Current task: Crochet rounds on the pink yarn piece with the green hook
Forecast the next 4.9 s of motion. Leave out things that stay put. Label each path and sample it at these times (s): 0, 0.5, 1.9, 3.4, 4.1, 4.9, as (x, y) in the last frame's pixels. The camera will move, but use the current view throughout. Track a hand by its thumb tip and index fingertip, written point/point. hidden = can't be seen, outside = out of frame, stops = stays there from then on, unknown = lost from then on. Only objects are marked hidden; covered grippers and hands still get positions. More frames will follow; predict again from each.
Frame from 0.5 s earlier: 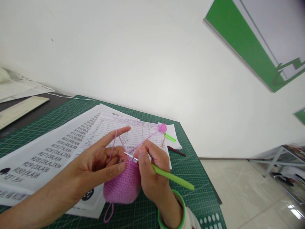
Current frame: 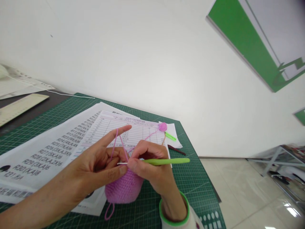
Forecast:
pink crocheted piece: (123, 185) (124, 185) (121, 182) (122, 191) (121, 196) (120, 202)
green-handled crochet hook: (155, 162) (162, 170) (162, 186) (165, 186) (156, 195) (160, 201)
right hand: (128, 161)/(134, 168) (137, 151)/(140, 171) (134, 160)/(142, 180) (142, 160)/(152, 184) (136, 156)/(141, 183) (146, 174)/(149, 198)

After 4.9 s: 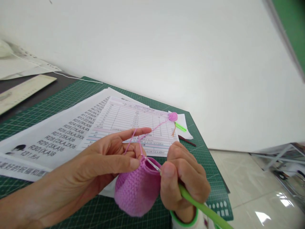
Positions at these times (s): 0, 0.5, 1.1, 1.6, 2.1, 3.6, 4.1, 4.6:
pink crocheted piece: (137, 190) (140, 195) (137, 192) (139, 183) (149, 169) (208, 139) (203, 142) hidden
green-handled crochet hook: (187, 195) (205, 185) (177, 187) (180, 191) (188, 185) (230, 141) (228, 139) hidden
left hand: (140, 160)/(144, 129) (144, 160)/(147, 129) (145, 163)/(146, 129) (144, 152)/(141, 123) (140, 146)/(140, 135) unknown
right hand: (169, 164)/(170, 189) (184, 158)/(192, 183) (159, 158)/(154, 168) (163, 160)/(152, 166) (175, 149)/(162, 154) (231, 126)/(222, 136) (227, 123)/(218, 134) unknown

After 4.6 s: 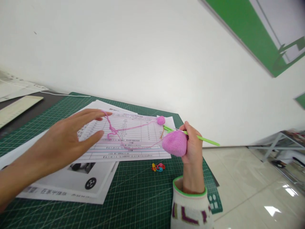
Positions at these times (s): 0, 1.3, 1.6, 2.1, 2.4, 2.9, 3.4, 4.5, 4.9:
pink crocheted piece: hidden (147, 161) (147, 156) (141, 162) (133, 166) (128, 164) (130, 169) (125, 180) (126, 181)
green-handled crochet hook: hidden (170, 143) (174, 147) (166, 149) (163, 160) (158, 161) (160, 166) (158, 171) (161, 175)
left hand: (99, 131)/(112, 120) (109, 126)/(121, 122) (121, 141)/(125, 145) (124, 152)/(129, 138) unknown

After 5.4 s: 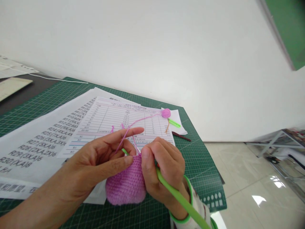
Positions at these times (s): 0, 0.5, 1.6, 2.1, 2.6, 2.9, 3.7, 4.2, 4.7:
pink crocheted piece: (126, 183) (125, 187) (121, 200) (122, 185) (123, 174) (123, 175) (128, 182) (130, 152) (130, 187)
green-handled crochet hook: (171, 190) (170, 178) (182, 176) (153, 190) (161, 191) (175, 189) (169, 181) (156, 192) (180, 193)
left hand: (133, 155)/(138, 132) (132, 158)/(136, 131) (136, 165)/(141, 139) unknown
right hand: (146, 149)/(145, 167) (150, 150)/(142, 163) (149, 168)/(142, 181) (133, 152)/(134, 166) (135, 167)/(133, 169) (152, 159)/(157, 187) (145, 150)/(156, 176) (137, 155)/(138, 164) (154, 164)/(165, 189)

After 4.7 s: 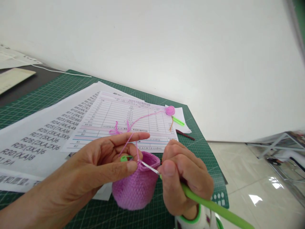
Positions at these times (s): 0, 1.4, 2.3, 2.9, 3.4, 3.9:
pink crocheted piece: (135, 185) (134, 199) (132, 202) (135, 186) (131, 182) (132, 181)
green-handled crochet hook: (192, 195) (178, 196) (197, 186) (182, 193) (184, 189) (164, 192)
left hand: (139, 161)/(143, 135) (136, 171)/(132, 123) (131, 154)/(135, 122) (141, 160)/(136, 127) (136, 153)/(131, 123) (139, 158)/(125, 116)
right hand: (162, 162)/(174, 190) (158, 170)/(146, 173) (166, 173)/(154, 190) (149, 163)/(147, 179) (147, 155)/(151, 175) (137, 148)/(140, 165)

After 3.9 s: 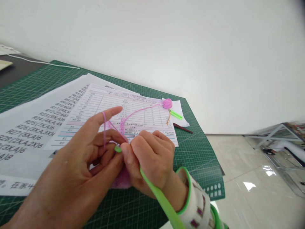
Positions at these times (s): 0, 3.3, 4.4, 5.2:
pink crocheted piece: (122, 179) hidden hidden (112, 194)
green-handled crochet hook: (155, 191) (197, 186) (168, 194) (171, 174)
right hand: (125, 144)/(130, 161) (164, 154)/(180, 184) (137, 177)/(131, 169) (128, 152)/(135, 170)

